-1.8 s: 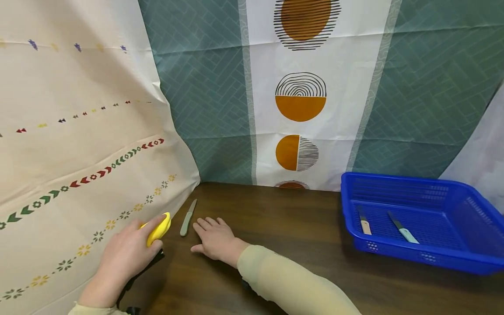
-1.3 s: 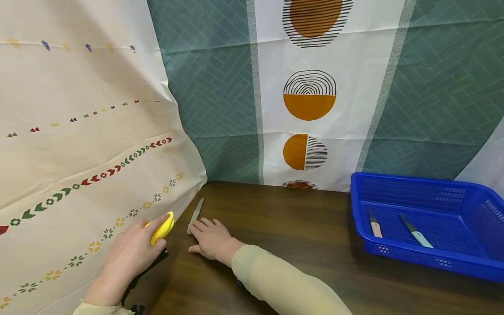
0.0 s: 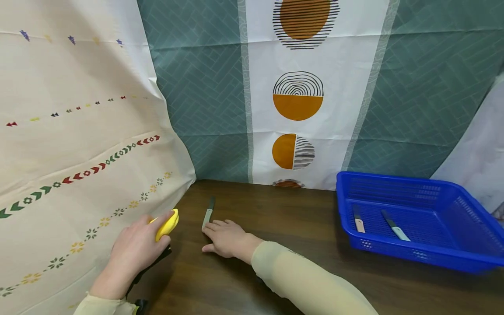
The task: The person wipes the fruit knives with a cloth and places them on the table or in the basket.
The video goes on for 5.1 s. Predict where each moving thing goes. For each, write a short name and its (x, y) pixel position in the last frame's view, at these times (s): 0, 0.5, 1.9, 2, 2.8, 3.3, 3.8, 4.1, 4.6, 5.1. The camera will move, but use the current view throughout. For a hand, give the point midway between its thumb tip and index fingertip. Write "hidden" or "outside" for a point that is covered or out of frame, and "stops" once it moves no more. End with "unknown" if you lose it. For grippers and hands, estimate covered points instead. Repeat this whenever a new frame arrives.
yellow cloth: (167, 225) (188, 220) (244, 204) (249, 203) (259, 201) (256, 200) (258, 202) (259, 202) (261, 201) (266, 201)
fruit knife with pale green handle: (208, 214) (229, 215) (289, 220) (291, 221) (293, 221) (290, 219) (287, 222) (287, 225) (292, 222) (297, 213)
left hand: (166, 225) (187, 220) (243, 206) (247, 204) (257, 202) (256, 201) (257, 203) (258, 204) (259, 203) (263, 206)
right hand: (199, 241) (222, 242) (285, 246) (289, 247) (288, 231) (287, 230) (295, 233) (298, 234) (299, 231) (304, 221)

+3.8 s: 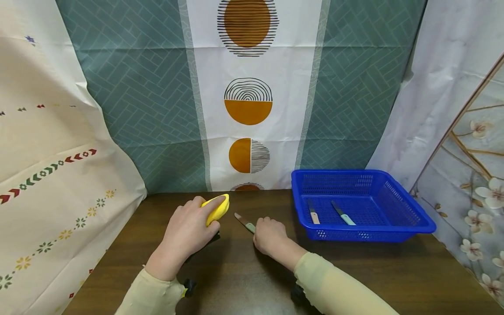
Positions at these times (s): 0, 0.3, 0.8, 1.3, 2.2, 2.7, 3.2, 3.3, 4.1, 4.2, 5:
yellow cloth: (217, 209) (217, 209) (219, 208) (224, 207) (241, 217) (241, 216) (234, 213) (233, 212) (222, 207) (221, 206) (234, 211)
fruit knife with pale green handle: (248, 226) (249, 228) (252, 224) (256, 215) (260, 213) stops
left hand: (216, 210) (216, 211) (218, 211) (222, 212) (241, 221) (241, 220) (234, 217) (232, 216) (222, 211) (221, 210) (233, 216)
right hand: (257, 235) (259, 236) (260, 232) (264, 222) (265, 220) (266, 219) stops

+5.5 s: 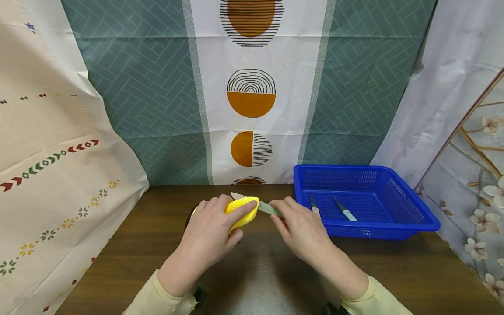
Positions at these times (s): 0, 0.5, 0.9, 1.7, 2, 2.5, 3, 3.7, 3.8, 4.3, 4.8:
yellow cloth: (243, 211) (241, 210) (236, 207) (224, 200) (217, 197) (220, 199) (239, 209) (238, 209) (235, 207) (224, 201) (220, 198)
fruit knife with pale green handle: (263, 207) (262, 206) (262, 205) (264, 203) (266, 198) (266, 199) (263, 206) (262, 205) (261, 204) (265, 201) (271, 197)
left hand: (243, 216) (241, 215) (236, 211) (223, 204) (217, 201) (220, 202) (238, 214) (237, 214) (234, 212) (224, 205) (218, 202)
right hand: (267, 212) (268, 212) (269, 211) (271, 209) (275, 206) (275, 207) (271, 213) (271, 213) (271, 212) (275, 207) (280, 205)

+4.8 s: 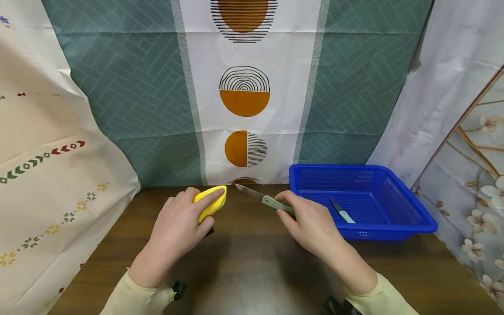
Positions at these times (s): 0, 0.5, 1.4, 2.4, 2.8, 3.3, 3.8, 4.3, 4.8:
yellow cloth: (212, 201) (214, 201) (214, 202) (230, 210) (240, 215) (240, 218) (236, 215) (231, 211) (225, 208)
fruit knife with pale green handle: (265, 199) (266, 200) (269, 199) (265, 206) (262, 210) (261, 213) (260, 211) stops
left hand: (210, 205) (212, 207) (213, 206) (230, 215) (239, 221) (241, 223) (236, 220) (230, 216) (224, 213)
right hand: (275, 208) (278, 208) (277, 204) (272, 212) (268, 216) (266, 218) (266, 217) stops

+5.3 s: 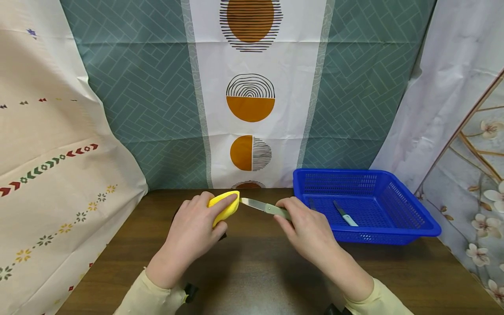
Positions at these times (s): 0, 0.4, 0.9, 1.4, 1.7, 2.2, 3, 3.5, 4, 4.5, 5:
yellow cloth: (225, 206) (222, 204) (227, 205) (240, 213) (244, 217) (247, 218) (238, 213) (233, 210) (226, 208) stops
fruit knife with pale green handle: (268, 208) (268, 207) (268, 208) (267, 210) (266, 211) (266, 212) (266, 211) (266, 210) (267, 209) (269, 203) (286, 198)
left hand: (225, 210) (221, 209) (227, 210) (240, 218) (245, 222) (246, 223) (237, 218) (233, 215) (225, 211) stops
right hand: (274, 214) (274, 214) (274, 214) (274, 216) (273, 217) (272, 218) (272, 217) (273, 216) (273, 216) (277, 211) (292, 205)

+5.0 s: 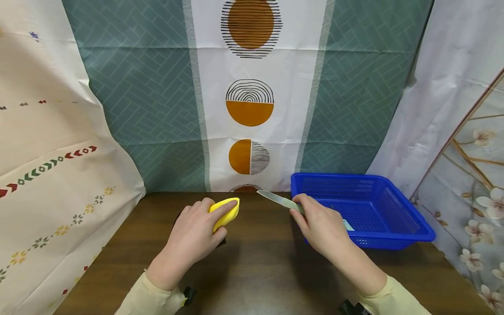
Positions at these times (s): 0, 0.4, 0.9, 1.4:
yellow cloth: (225, 213) (227, 217) (224, 221) (222, 225)
fruit knife with pale green handle: (284, 202) (303, 198) (323, 194) (343, 193)
left hand: (225, 216) (226, 220) (224, 223) (221, 228)
right hand: (290, 209) (309, 206) (332, 203) (349, 202)

